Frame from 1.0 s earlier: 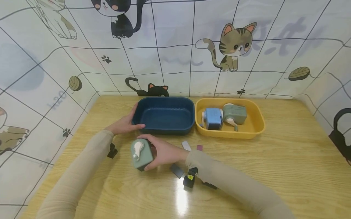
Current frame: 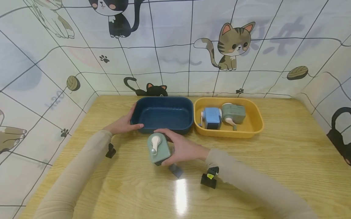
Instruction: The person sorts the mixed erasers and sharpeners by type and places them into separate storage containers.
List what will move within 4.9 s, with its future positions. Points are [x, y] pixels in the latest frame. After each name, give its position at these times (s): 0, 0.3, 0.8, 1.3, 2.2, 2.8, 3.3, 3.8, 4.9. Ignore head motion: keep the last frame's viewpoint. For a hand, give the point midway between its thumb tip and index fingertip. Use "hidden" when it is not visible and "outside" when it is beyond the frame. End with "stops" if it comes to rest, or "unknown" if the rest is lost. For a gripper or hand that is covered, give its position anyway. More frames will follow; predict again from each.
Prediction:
gray-green crank pencil sharpener: [159, 148] [166, 146] [176, 141] [187, 136] [206, 128] [224, 121] [233, 118] [245, 116] [246, 117]
right hand: [160, 147] [167, 145] [177, 140] [188, 135] [208, 127] [225, 120] [236, 117] [249, 115] [249, 116]

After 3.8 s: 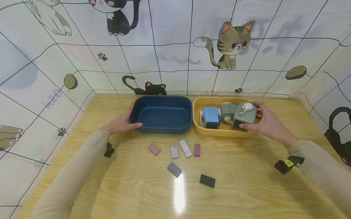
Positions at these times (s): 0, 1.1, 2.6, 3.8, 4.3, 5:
right hand: [248, 114] [249, 116] [245, 110] [232, 119] [223, 125] [214, 140]

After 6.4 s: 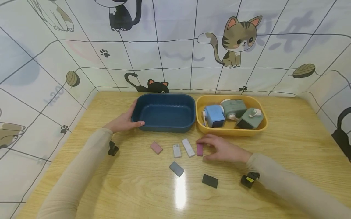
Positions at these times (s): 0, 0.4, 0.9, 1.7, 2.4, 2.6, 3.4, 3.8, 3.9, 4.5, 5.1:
magenta eraser: [200, 150] [200, 149] [200, 149] [195, 147] [192, 145] [191, 143] [189, 133] [186, 130] [185, 129] [183, 122] [178, 114]
right hand: [202, 151] [201, 151] [200, 150] [195, 148] [191, 146] [191, 144] [188, 135] [186, 131] [185, 130] [183, 123] [177, 114]

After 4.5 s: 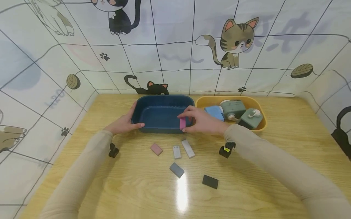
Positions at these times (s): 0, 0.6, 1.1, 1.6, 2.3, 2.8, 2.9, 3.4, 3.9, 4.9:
magenta eraser: [183, 123] [177, 115] [176, 109] [176, 104] [175, 103] [175, 106] [174, 114] stops
right hand: [182, 124] [177, 115] [176, 110] [176, 105] [175, 104] [175, 107] [175, 107] [173, 110] [175, 116] [184, 133]

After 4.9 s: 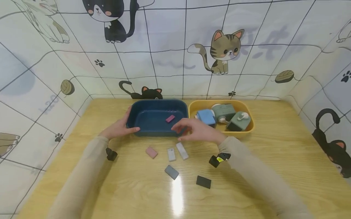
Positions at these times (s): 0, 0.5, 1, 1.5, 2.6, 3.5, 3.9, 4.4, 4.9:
long white eraser: [182, 151] [182, 151] [182, 151] [182, 152] [182, 150] [177, 143] [176, 139] [174, 134] [170, 129]
right hand: [177, 136] [185, 146] [183, 149] [182, 152] [182, 151] [177, 144] [175, 141] [173, 135] [170, 130]

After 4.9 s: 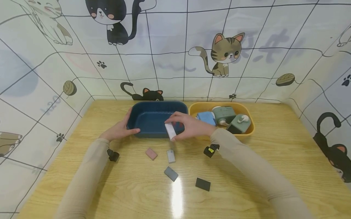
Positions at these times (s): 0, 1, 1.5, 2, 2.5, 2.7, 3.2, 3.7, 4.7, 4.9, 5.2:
long white eraser: [171, 131] [167, 117] [167, 112] [164, 115] [163, 115] [163, 116] [164, 122] stops
right hand: [170, 132] [167, 117] [167, 111] [164, 114] [164, 115] [163, 114] [164, 115] [164, 122] [165, 132] [167, 134] [169, 137]

